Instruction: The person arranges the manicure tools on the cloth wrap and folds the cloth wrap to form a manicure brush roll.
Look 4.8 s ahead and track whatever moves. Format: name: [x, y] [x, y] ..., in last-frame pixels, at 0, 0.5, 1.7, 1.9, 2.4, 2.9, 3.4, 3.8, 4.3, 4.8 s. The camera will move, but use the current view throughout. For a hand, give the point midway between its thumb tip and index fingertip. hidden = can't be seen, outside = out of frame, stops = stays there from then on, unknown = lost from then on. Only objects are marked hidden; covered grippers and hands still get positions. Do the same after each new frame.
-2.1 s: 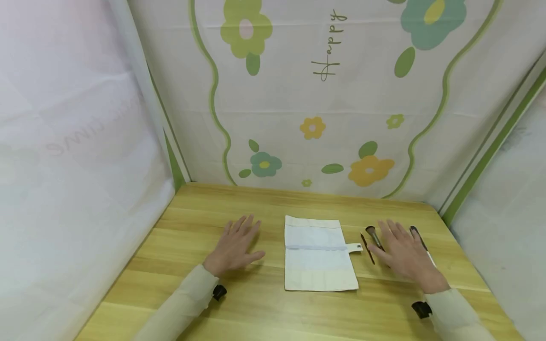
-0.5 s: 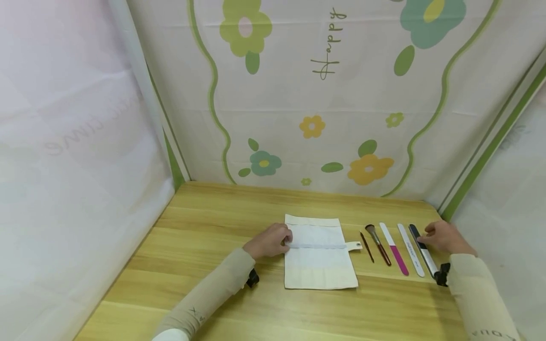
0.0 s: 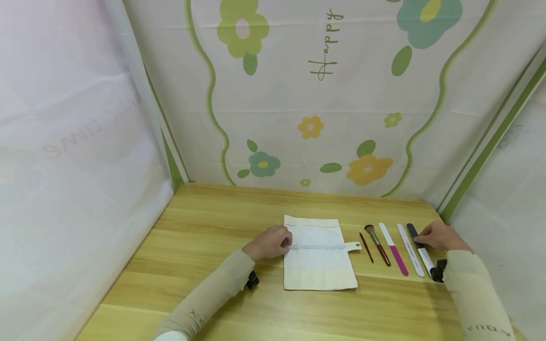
black and white nail buffer: [422, 250] [421, 243] [334, 210] [319, 209] [299, 206] [296, 215] [296, 224] [296, 233] [295, 243] [294, 245]
right hand: [422, 242] [421, 237] [332, 202] [317, 201] [301, 198] [299, 207] [299, 216] [298, 225] [297, 235] [297, 222]

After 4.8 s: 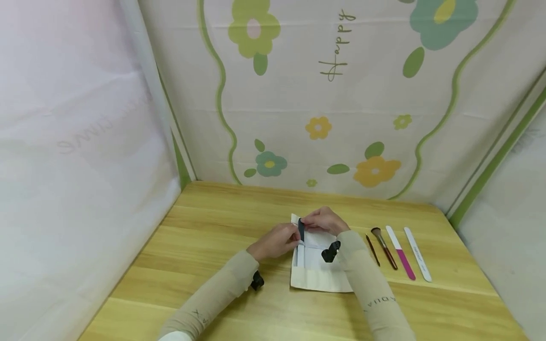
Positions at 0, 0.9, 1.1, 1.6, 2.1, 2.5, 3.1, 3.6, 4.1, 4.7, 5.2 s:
white nail file: [418, 254] [418, 254] [418, 254] [418, 254] [418, 254] [418, 254] [418, 253] [417, 252] [416, 253] [402, 235] [365, 220]
left hand: [299, 244] [298, 245] [299, 245] [304, 245] [310, 251] stops
right hand: [303, 223] [302, 232] [302, 232] [333, 226] [398, 230] [423, 238] [421, 245] [421, 247] [420, 248] [402, 228] [366, 212]

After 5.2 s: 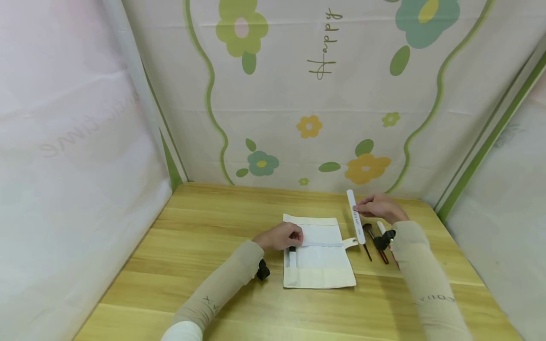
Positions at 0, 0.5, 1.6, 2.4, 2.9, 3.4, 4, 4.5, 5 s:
white nail file: [356, 217] [320, 208] [303, 227] [304, 244] [305, 247] [304, 247] [305, 249] [304, 250] [305, 254]
right hand: [356, 208] [320, 201] [304, 221] [307, 235] [306, 227] [305, 229] [306, 234] [307, 234] [348, 224]

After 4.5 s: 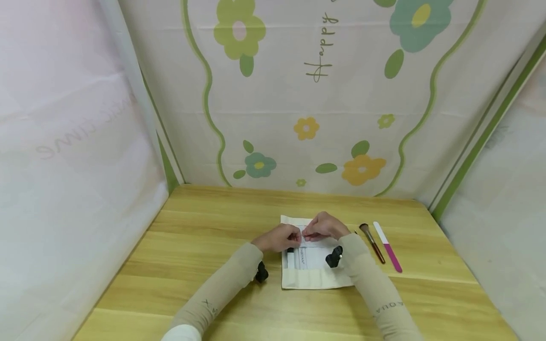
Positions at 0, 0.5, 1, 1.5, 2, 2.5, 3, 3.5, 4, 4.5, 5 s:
pink and white nail file: [387, 246] [387, 246] [387, 246] [391, 247] [389, 245] [388, 245] [383, 228] [351, 213] [318, 208] [312, 216] [310, 227]
left hand: [300, 247] [308, 245] stops
right hand: [305, 235] [345, 224] [393, 231] [390, 238] [389, 243] [388, 238] [383, 220] [349, 205] [319, 200] [313, 207] [311, 219]

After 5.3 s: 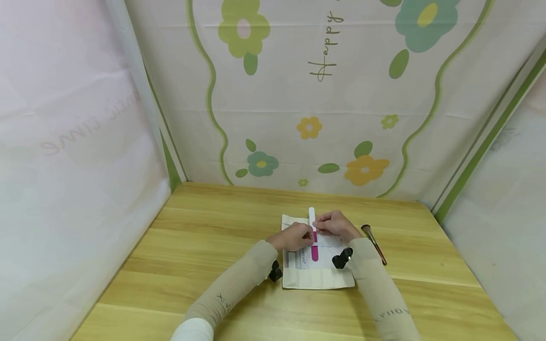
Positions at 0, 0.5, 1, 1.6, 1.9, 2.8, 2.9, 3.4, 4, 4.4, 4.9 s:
pink and white nail file: [314, 234] [314, 243] [315, 246] [314, 246] [314, 246] [316, 255] stops
thin nail brush: [364, 246] [364, 246] [364, 246] [364, 246] [364, 246] [364, 246] [364, 246] [364, 246] [363, 247] [364, 240] [348, 224]
right hand: [315, 225] [317, 235] [317, 232] [316, 227] [314, 227] [325, 228] [336, 225] [361, 233] [360, 240] [360, 229] [345, 213]

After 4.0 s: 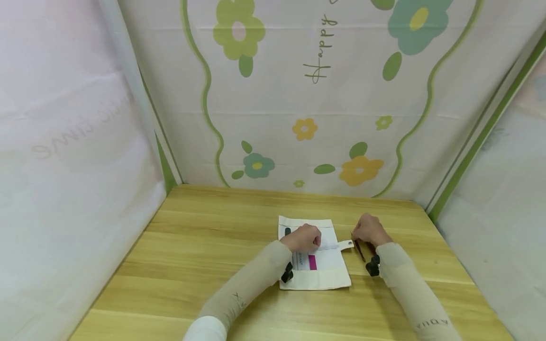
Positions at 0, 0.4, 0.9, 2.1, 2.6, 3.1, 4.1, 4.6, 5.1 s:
thin nail brush: [359, 247] [360, 240] [344, 224] [318, 233] [321, 245] [322, 253] stops
right hand: [355, 240] [356, 229] [341, 214] [316, 224] [319, 235] [321, 240] [368, 230] [372, 240] [370, 240]

